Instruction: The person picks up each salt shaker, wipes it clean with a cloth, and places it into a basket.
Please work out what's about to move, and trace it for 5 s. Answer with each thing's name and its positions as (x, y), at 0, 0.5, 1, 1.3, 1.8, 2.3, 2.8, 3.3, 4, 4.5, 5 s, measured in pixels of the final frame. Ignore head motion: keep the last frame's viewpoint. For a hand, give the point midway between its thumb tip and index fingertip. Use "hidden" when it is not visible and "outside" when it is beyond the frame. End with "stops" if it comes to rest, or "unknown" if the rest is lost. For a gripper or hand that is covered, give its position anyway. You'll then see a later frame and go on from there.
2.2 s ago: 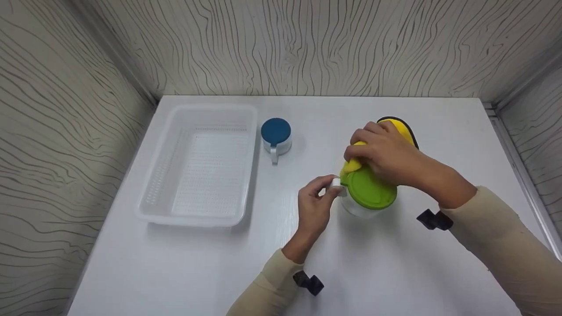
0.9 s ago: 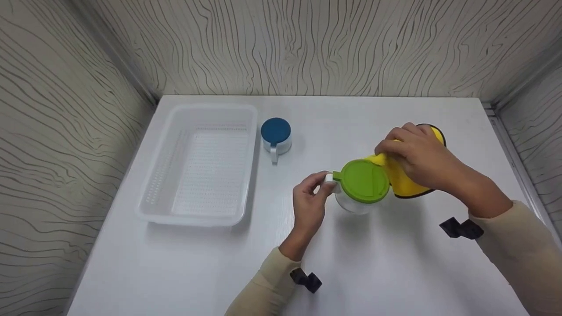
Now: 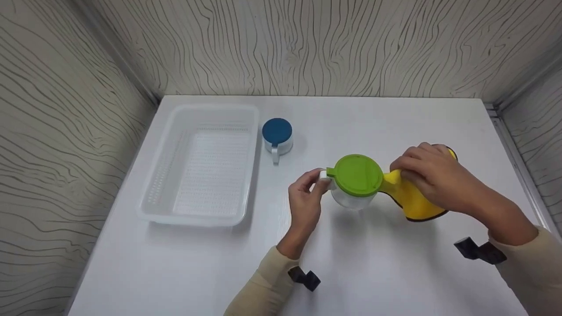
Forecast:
green-lidded salt shaker: (357, 180) (358, 181) (359, 182) (362, 185) (366, 187) (369, 190) (370, 191) (370, 190) (365, 186) (361, 184) (357, 182)
yellow cloth: (419, 190) (417, 194) (412, 186) (408, 181) (401, 170) (383, 152) (377, 144) (387, 152) (408, 176) (414, 190) (424, 201)
left hand: (336, 180) (338, 182) (339, 183) (342, 185) (346, 186) (348, 186) (349, 187) (350, 187) (344, 184) (342, 184) (338, 182)
right hand: (402, 182) (404, 189) (397, 178) (393, 169) (379, 162) (358, 165) (354, 173) (368, 166) (390, 167) (400, 177) (411, 190)

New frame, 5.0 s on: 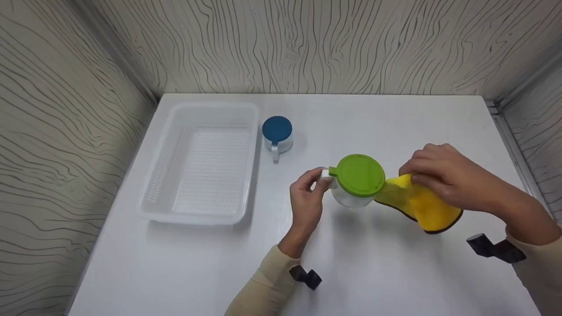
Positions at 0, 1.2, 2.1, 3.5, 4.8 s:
green-lidded salt shaker: (357, 180) (369, 187) (371, 189) (362, 182) (359, 181)
yellow cloth: (424, 199) (412, 176) (376, 143) (415, 183) (437, 201)
left hand: (338, 180) (349, 185) (350, 184) (342, 181) (339, 180)
right hand: (412, 188) (395, 166) (358, 168) (398, 167) (412, 191)

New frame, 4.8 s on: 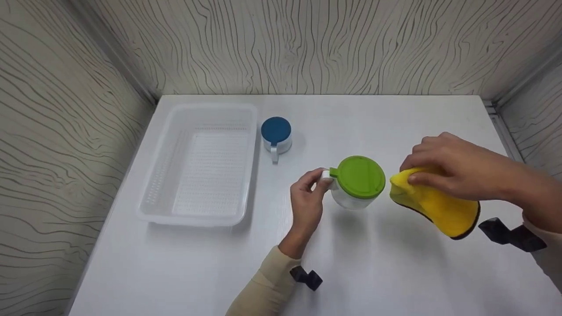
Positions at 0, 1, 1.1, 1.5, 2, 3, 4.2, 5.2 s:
yellow cloth: (436, 201) (398, 199) (397, 200) (396, 197) (396, 187) (404, 165) (431, 174) (394, 191)
right hand: (411, 191) (359, 191) (359, 191) (360, 189) (362, 181) (383, 165) (399, 170) (361, 192)

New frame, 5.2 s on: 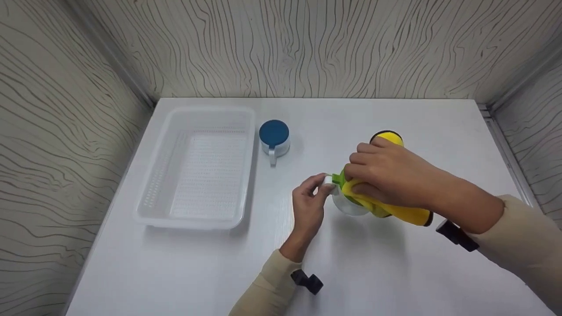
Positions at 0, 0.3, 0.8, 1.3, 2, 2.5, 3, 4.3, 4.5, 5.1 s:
yellow cloth: (391, 193) (387, 194) (388, 191) (392, 183) (402, 163) (408, 159) (423, 166) (385, 194) (386, 195) (391, 186)
right hand: (358, 194) (354, 192) (359, 185) (368, 173) (381, 158) (387, 155) (399, 163) (353, 194) (354, 192) (363, 175)

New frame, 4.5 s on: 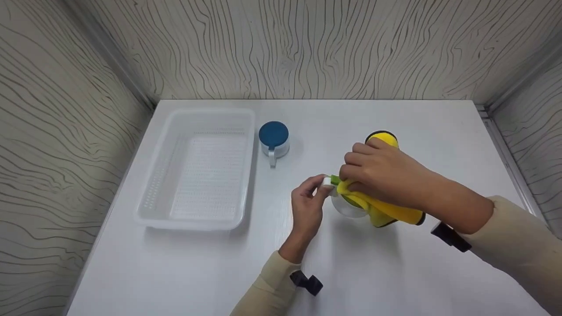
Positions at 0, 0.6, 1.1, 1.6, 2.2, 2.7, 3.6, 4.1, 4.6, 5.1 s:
green-lidded salt shaker: (356, 191) (357, 191) (357, 191) (352, 190) (340, 188) (333, 188) (312, 183) (291, 165) (268, 138) (233, 120)
yellow cloth: (385, 195) (390, 186) (400, 168) (411, 166) (424, 197) (420, 219) (417, 231) stops
left hand: (339, 187) (339, 187) (338, 188) (334, 187) (322, 188) (315, 188) (293, 183) (272, 163) (247, 134) (216, 116)
right hand: (354, 192) (362, 175) (376, 159) (394, 151) (428, 172) (428, 202) (420, 216) stops

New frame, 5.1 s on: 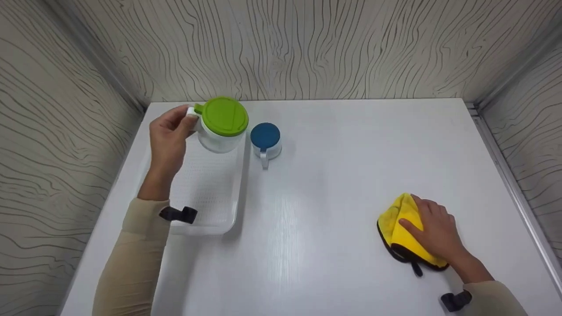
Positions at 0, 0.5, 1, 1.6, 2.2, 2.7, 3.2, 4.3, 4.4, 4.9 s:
green-lidded salt shaker: (222, 123) (217, 128) (219, 136) (220, 147) stops
left hand: (205, 120) (204, 125) (209, 134) (212, 144) (206, 149) (207, 153) (207, 153) (198, 129) (200, 126) (220, 128)

